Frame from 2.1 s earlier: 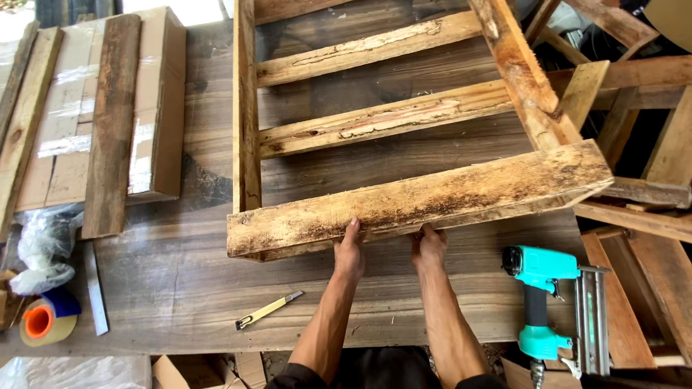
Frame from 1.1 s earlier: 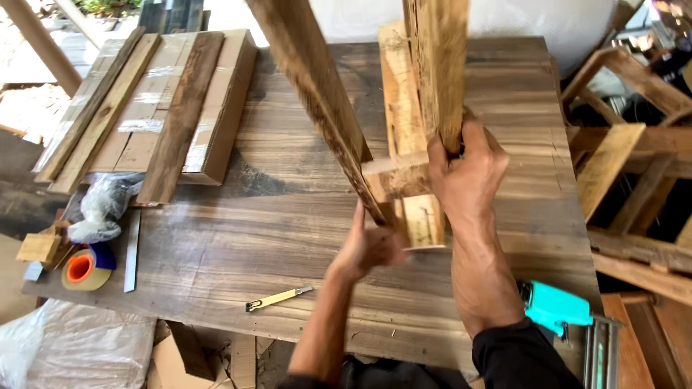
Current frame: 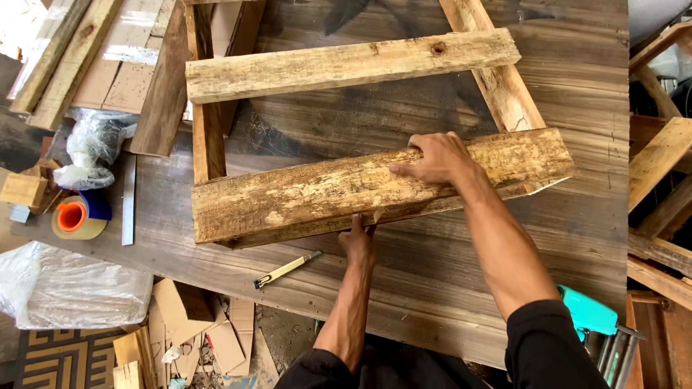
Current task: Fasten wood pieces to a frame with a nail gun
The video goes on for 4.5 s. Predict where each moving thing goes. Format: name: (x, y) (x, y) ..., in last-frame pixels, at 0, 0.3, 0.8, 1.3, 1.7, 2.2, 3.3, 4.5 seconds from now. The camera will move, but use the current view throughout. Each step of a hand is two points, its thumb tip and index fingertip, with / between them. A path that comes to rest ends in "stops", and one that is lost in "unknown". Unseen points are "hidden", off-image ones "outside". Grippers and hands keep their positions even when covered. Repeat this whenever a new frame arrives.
slatted wooden frame: (357, 108) (368, 105) (445, 113) (452, 116) (437, 113) stops
teal pneumatic nail gun: (592, 337) (592, 337) (592, 337) (592, 337) (592, 337) (594, 344) (485, 253) (464, 250)
left hand: (358, 213)/(345, 232) (354, 235)/(354, 230) (385, 221)/(382, 225) (424, 261)/(421, 261) (526, 314)/(509, 305) (568, 345)/(548, 340) (458, 276)/(457, 280) (447, 277)/(446, 282)
right hand: (386, 169)/(411, 153) (387, 183)/(414, 176) (421, 194)/(450, 189) (463, 208)/(480, 190) (536, 330)/(585, 331) (553, 347)/(580, 338) (471, 279)/(475, 299) (444, 268)/(448, 252)

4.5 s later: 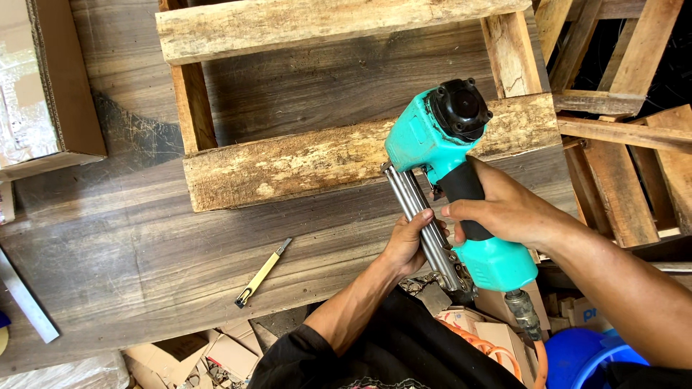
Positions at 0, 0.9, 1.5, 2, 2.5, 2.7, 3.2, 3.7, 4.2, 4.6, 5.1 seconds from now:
slatted wooden frame: (348, 49) (348, 49) (348, 49) (348, 49) (348, 49) (348, 49) (348, 49) (348, 49) (381, 23) outside outside
teal pneumatic nail gun: (454, 189) (490, 185) (489, 188) (537, 189) (608, 208) (583, 210) (563, 207) (577, 206) stops
left hand: (432, 214)/(431, 218) (456, 213)/(452, 217) (447, 216)/(444, 220) (493, 207)/(485, 211) (537, 172)/(556, 184) (549, 190)/(534, 186) (530, 198)/(516, 189) (486, 163)/(479, 150) (330, 188)/(292, 141) (379, 170)/(339, 125) (498, 112)/(467, 61)
right hand: (446, 218)/(441, 199) (497, 215)/(489, 195) (491, 209)/(482, 188) (542, 207)/(534, 193) (570, 225)/(592, 198) (550, 214)/(572, 194) (519, 213)/(543, 189) (466, 169)/(463, 160) (422, 142)/(432, 137) (500, 88)/(521, 83) (545, 25)/(560, 32)

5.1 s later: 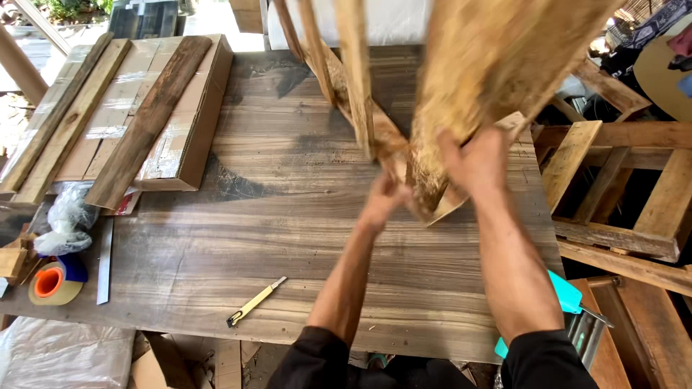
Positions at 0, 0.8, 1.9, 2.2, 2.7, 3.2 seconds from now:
slatted wooden frame: (416, 92) (331, 155) (390, 127) stops
left hand: (422, 191)/(409, 158) (313, 259)/(326, 242) (414, 224)/(399, 217) (383, 216)/(375, 200) (376, 220)/(368, 218) (365, 220)/(339, 216)
right hand: (437, 137)/(458, 145) (434, 226)/(432, 206) (522, 214)/(550, 205) (505, 220)/(540, 209) (446, 228)/(457, 207) (419, 228)/(455, 208)

